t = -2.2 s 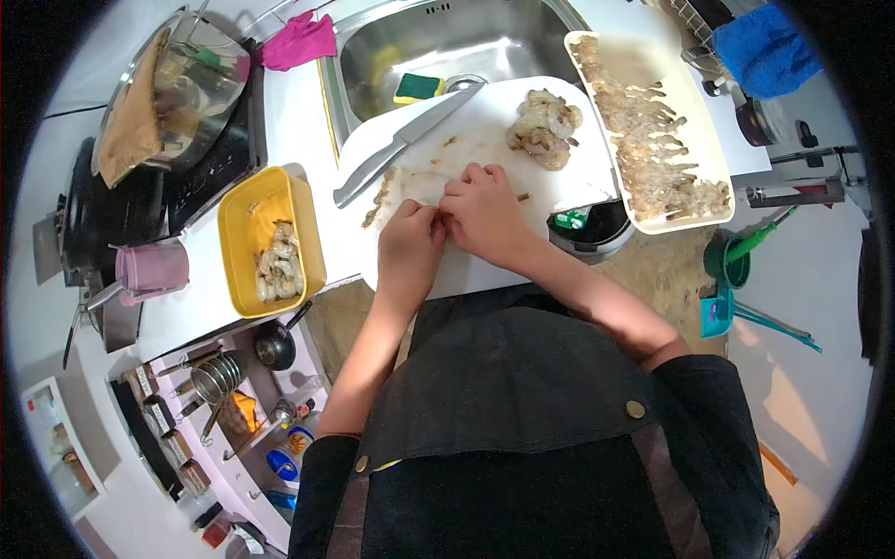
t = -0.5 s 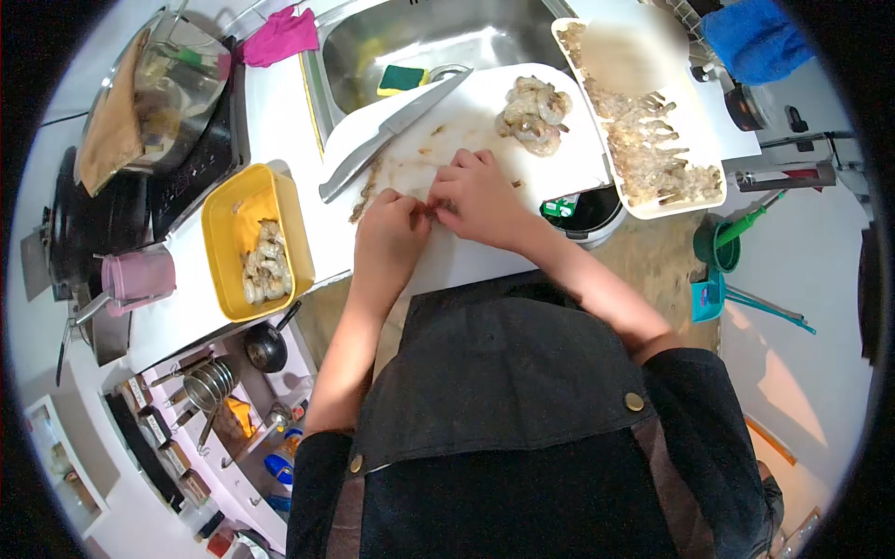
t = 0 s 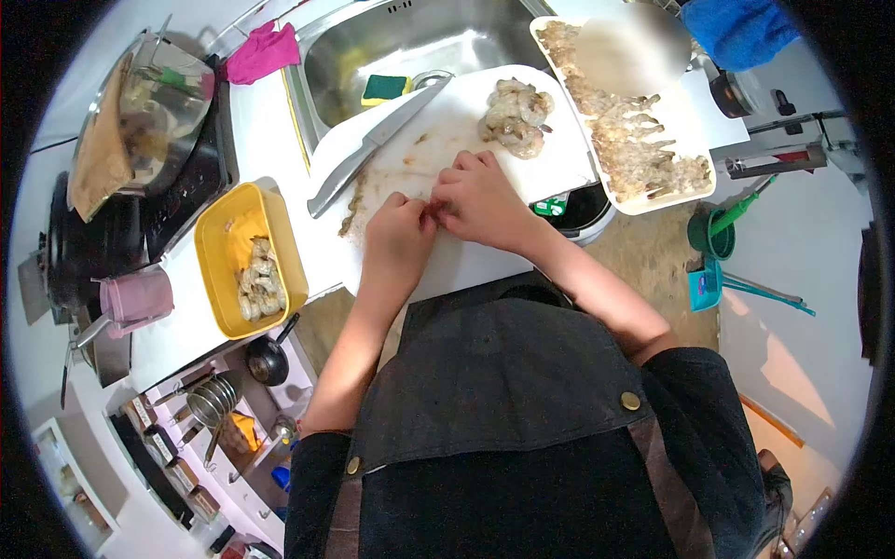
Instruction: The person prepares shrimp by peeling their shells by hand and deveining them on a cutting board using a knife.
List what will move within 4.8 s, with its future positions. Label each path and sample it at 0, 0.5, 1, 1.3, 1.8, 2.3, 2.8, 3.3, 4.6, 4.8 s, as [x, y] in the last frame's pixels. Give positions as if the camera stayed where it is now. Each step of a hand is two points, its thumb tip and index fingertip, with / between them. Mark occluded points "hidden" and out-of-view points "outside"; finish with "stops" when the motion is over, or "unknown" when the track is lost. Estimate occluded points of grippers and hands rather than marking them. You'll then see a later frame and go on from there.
steel kitchen knife: [372, 143] [372, 143] [372, 143] [372, 143] [372, 143] [372, 143] [372, 143] [372, 143] [389, 210] [416, 226]
raw shrimp: [432, 208] [445, 205] [471, 204] [447, 204] [358, 236] [577, 163] [674, 157] stops
raw shrimp: hidden hidden hidden hidden hidden hidden hidden [522, 115] [435, 198] [449, 209]
left hand: [428, 217]/[425, 213] [446, 211]/[443, 207] [458, 207]/[456, 201] [451, 211]/[449, 197] [349, 246]/[345, 236] [558, 164]/[559, 155] [664, 163]/[668, 161] [376, 174]/[376, 141] [374, 262]/[373, 217] [401, 269]/[405, 229]
right hand: [448, 212]/[444, 206] [461, 206]/[461, 203] [497, 207]/[494, 198] [460, 216]/[458, 199] [377, 265]/[364, 252] [628, 172]/[618, 158] [707, 156]/[703, 155] [543, 122]/[545, 114] [446, 182]/[451, 177] [444, 203]/[459, 203]

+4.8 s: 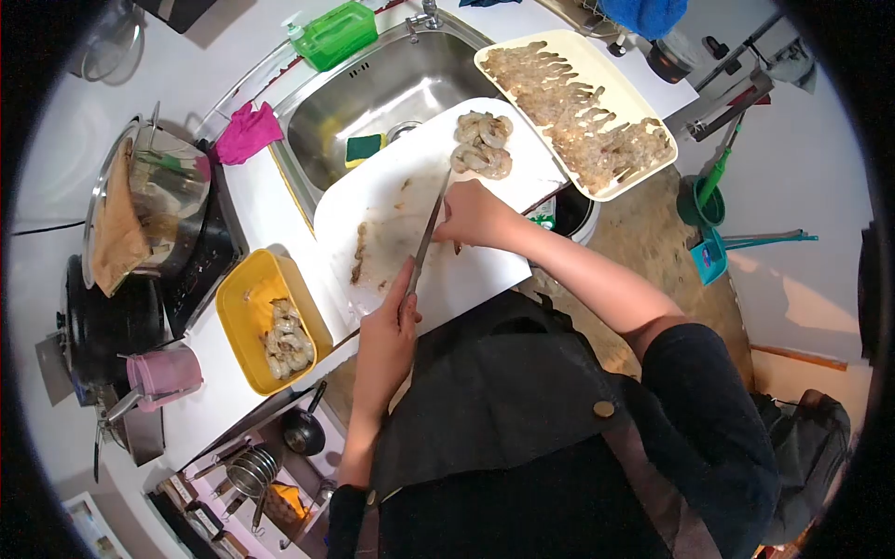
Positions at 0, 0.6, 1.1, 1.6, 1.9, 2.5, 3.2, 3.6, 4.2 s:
steel kitchen knife: [418, 263] [411, 259] [412, 262] [395, 306] [403, 270] [410, 275] [388, 298] [411, 277] [406, 278]
left hand: [412, 297]/[407, 262] [405, 292]/[402, 258] [404, 296]/[401, 261] [385, 340]/[382, 306] [392, 304]/[391, 272] [401, 307]/[398, 275] [376, 344]/[372, 309] [401, 309]/[399, 276] [396, 312]/[394, 280]
right hand: [436, 232]/[449, 229] [453, 238]/[448, 235] [445, 243]/[438, 238] [444, 240]/[437, 235] stops

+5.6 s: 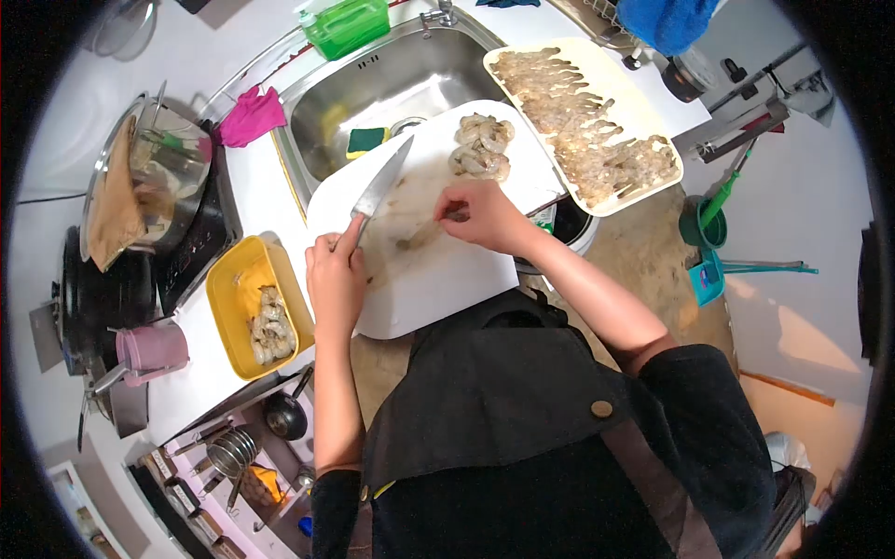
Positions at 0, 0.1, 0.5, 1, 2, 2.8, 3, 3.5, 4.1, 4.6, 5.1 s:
raw shrimp: [418, 236] [418, 236] [416, 251] [437, 243] [437, 238] [409, 242] [405, 239] [400, 245] stops
left hand: [353, 255]/[358, 220] [359, 249]/[364, 213] [404, 264]/[407, 242] [425, 253]/[426, 245] [430, 244]/[434, 239] [398, 249]/[401, 242] [400, 250]/[403, 242] [385, 258]/[387, 245] [383, 259]/[383, 250] [379, 262]/[382, 250] [372, 261]/[376, 253]
right hand: [441, 224]/[440, 220] [430, 229]/[428, 225] [441, 244]/[436, 238] [446, 248]/[449, 245] [444, 247]/[444, 239] [416, 253]/[416, 248] [413, 252]/[411, 246] [405, 252]/[405, 249] [400, 258]/[397, 257] [396, 260]/[393, 256] [388, 260]/[389, 255]

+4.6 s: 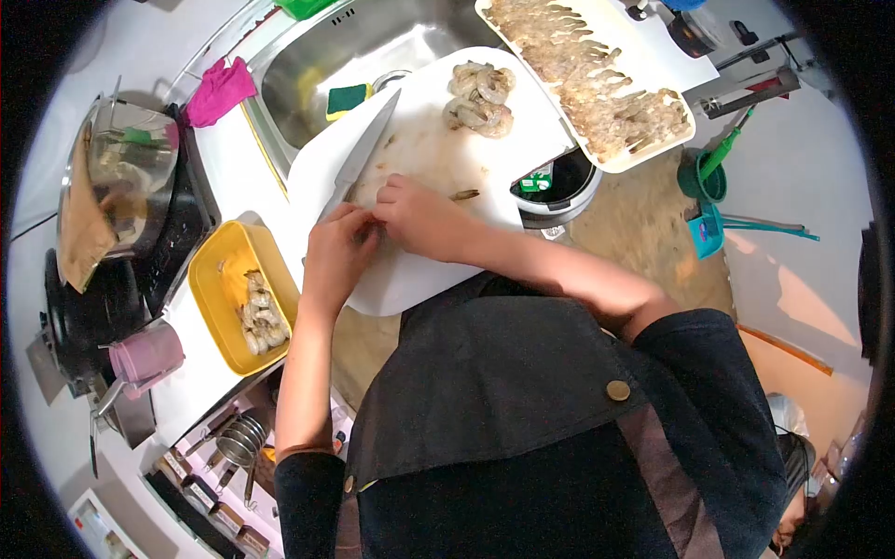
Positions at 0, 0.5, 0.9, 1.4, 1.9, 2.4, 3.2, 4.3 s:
raw shrimp: [392, 214] [390, 215] [385, 223] [384, 220] [405, 209] [412, 200] [398, 203] [449, 196]
left hand: [372, 233]/[374, 220] [364, 233]/[367, 223] [352, 242]/[352, 231] [363, 232]/[366, 224] [394, 211]/[396, 208] [396, 208]/[398, 197] [387, 211]/[389, 205] [429, 196]/[430, 198]
right hand: [391, 229]/[387, 224] [382, 229]/[382, 224] [374, 233]/[370, 228] [403, 221]/[396, 211] [408, 211]/[409, 207] [420, 206]/[421, 204] [401, 207]/[400, 206] [463, 201]/[465, 194]

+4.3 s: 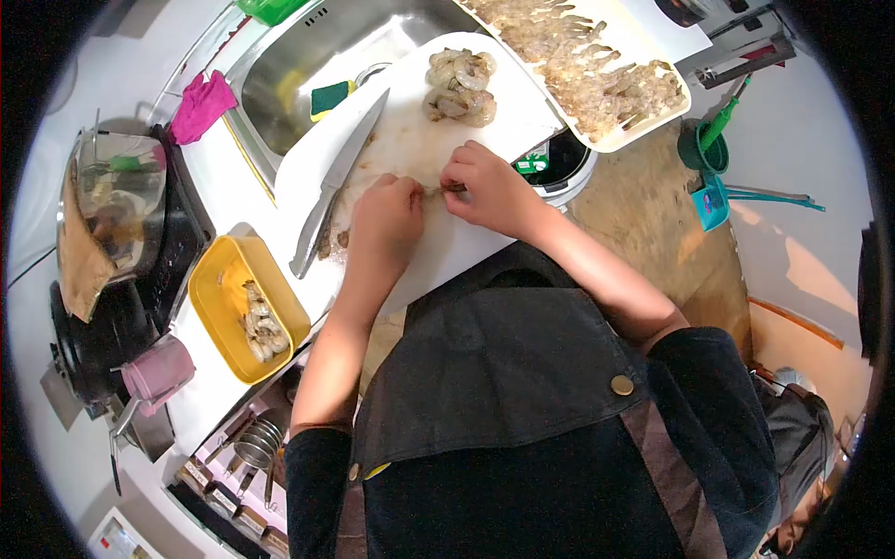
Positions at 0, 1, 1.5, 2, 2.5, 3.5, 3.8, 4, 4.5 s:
raw shrimp: [434, 191] [399, 192] [301, 259] [498, 88] [622, 72] [634, 82] stops
raw shrimp: hidden hidden hidden hidden hidden [430, 110] [434, 111] [431, 107] [417, 90]
left hand: [415, 193]/[416, 194] [398, 206]/[394, 198] [274, 290]/[271, 284] [471, 119]/[484, 106] [601, 80]/[619, 74] [283, 349]/[244, 298] [268, 307]/[250, 273] [320, 241]/[312, 219] [330, 214]/[307, 190]
right hand: [450, 194]/[451, 187] [408, 205]/[403, 184] [331, 268]/[322, 261] [550, 67]/[532, 60] [658, 64]/[657, 62] [439, 97]/[425, 90] [445, 122]/[442, 114] [436, 105]/[428, 103] [421, 99]/[417, 90]

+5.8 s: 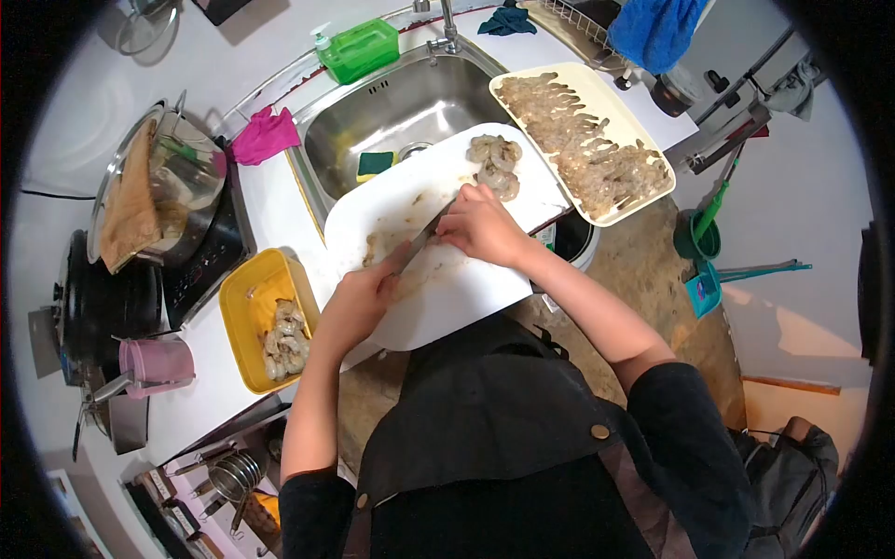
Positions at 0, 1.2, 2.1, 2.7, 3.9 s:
steel kitchen knife: [408, 253] [387, 280] [363, 232] [369, 236] [369, 236]
raw shrimp: [438, 239] [436, 238] [440, 241] [452, 267] [436, 266]
left hand: [394, 282]/[405, 243] [375, 311]/[385, 270] [364, 258]/[373, 229] [440, 276]/[443, 267] [427, 266]/[428, 268]
right hand: [449, 240]/[444, 233] [450, 238]/[450, 232] [463, 235]/[465, 228] [471, 266]/[468, 263] [445, 274]/[444, 268]

